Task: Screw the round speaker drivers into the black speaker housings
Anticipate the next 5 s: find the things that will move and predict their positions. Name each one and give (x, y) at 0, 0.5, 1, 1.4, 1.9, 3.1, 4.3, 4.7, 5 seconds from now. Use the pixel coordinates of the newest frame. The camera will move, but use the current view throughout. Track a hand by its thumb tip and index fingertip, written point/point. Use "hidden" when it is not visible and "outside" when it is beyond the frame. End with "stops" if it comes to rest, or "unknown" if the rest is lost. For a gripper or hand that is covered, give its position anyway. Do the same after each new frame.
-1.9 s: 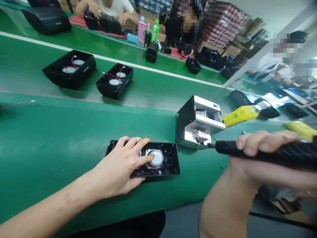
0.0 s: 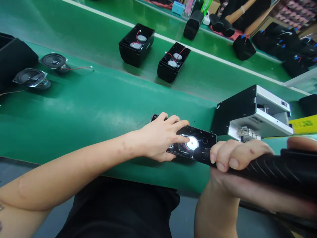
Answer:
black electric screwdriver: (267, 169) (259, 163) (261, 172) (275, 168) hidden outside (314, 158) (282, 146) (276, 143)
black speaker housing: (183, 140) (184, 139) (183, 140) (182, 140) (182, 141) (186, 142) (189, 142) (186, 141) (185, 142)
left hand: (173, 155)/(188, 140) (173, 155)/(188, 140) (174, 155)/(187, 142) (174, 155)/(187, 142) (165, 147)/(178, 137) (166, 145)/(181, 135) (169, 153)/(182, 138) stops

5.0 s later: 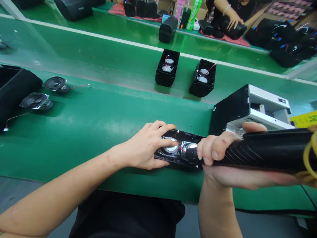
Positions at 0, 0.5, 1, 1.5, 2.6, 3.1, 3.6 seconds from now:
black electric screwdriver: (260, 151) (275, 169) (297, 168) hidden hidden (239, 151) (218, 141)
black speaker housing: (181, 149) (182, 149) (181, 148) (179, 148) (181, 148) (175, 147) (173, 146)
left hand: (167, 162)/(176, 146) (169, 164)/(178, 147) (166, 166)/(178, 147) (156, 153)/(171, 144) (159, 160)/(169, 146) (161, 162)/(170, 146) (162, 163)/(171, 147)
right hand: outside/(252, 125) (278, 183)/(223, 149) outside/(241, 140) unknown

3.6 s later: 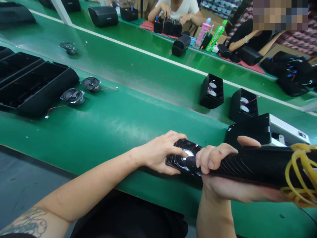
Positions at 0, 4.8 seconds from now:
black speaker housing: (191, 159) outside
black speaker housing: (49, 91) (26, 82)
left hand: (178, 173)/(188, 159) (54, 91)/(47, 89)

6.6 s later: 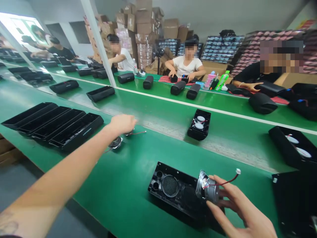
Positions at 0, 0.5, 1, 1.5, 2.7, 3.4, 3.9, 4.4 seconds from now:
black speaker housing: (182, 194) (182, 194) (182, 194) (182, 194) (187, 190) stops
round speaker driver with wire: (207, 188) (219, 193) (211, 197) (204, 198) (194, 198) stops
round speaker driver with wire: (129, 130) (136, 142) (144, 153) (142, 146) (172, 187) stops
right hand: (212, 200)/(213, 181) (218, 204)/(221, 183) (218, 207)/(216, 188) (211, 209)/(207, 190) (197, 203)/(194, 188) stops

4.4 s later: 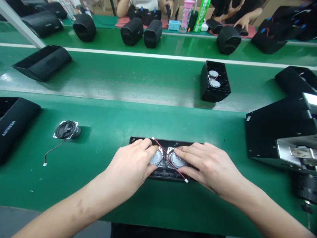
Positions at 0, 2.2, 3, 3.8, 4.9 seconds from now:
black electric screwdriver: (307, 187) hidden hidden hidden outside
black speaker housing: (167, 159) (189, 164) (213, 171) (219, 173) (221, 173)
round speaker driver with wire: (177, 158) (204, 165) (228, 174) stops
round speaker driver with wire: (156, 157) (179, 162) (204, 166) (208, 169) (207, 168)
left hand: (152, 165)/(157, 152) (180, 170)/(204, 161) (207, 179)/(228, 171) (214, 188)/(227, 171) (215, 187)/(226, 170)

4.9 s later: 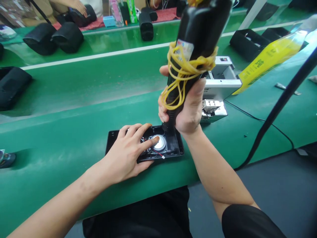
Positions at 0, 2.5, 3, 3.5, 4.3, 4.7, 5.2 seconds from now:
black electric screwdriver: (188, 59) hidden hidden hidden outside outside (189, 43)
black speaker housing: (145, 144) (138, 149) (138, 149) (138, 149) (141, 146) (139, 145) (136, 150)
round speaker driver with wire: (142, 144) hidden (135, 148) stops
left hand: (150, 157)/(157, 140) outside unknown

